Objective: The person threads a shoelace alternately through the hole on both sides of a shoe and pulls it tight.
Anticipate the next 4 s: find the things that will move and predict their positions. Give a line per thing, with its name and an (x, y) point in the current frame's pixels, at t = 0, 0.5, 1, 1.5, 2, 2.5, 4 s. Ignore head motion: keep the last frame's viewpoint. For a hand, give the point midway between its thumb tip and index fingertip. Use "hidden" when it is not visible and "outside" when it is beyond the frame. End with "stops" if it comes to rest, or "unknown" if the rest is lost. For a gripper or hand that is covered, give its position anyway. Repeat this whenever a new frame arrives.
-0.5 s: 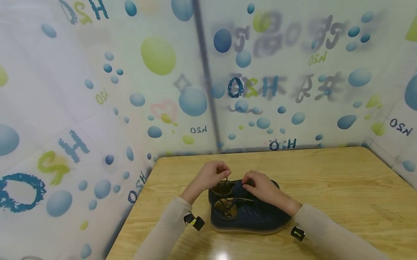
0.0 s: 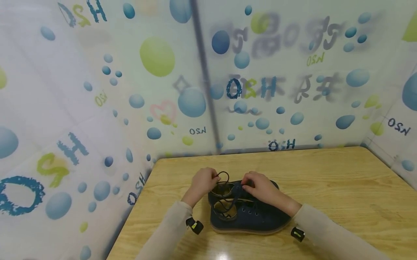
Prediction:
black shoelace: (226, 181) (225, 169) (222, 180) (230, 185) (231, 182) (229, 181) (234, 180)
left hand: (216, 180) (220, 153) (226, 169) (228, 182) (226, 184) (221, 184) (231, 180)

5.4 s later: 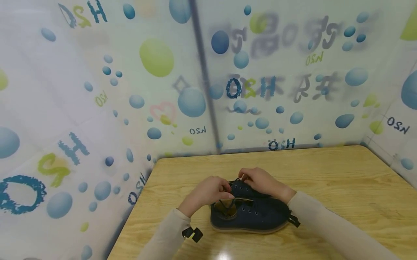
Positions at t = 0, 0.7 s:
left hand: (228, 194) (222, 186)

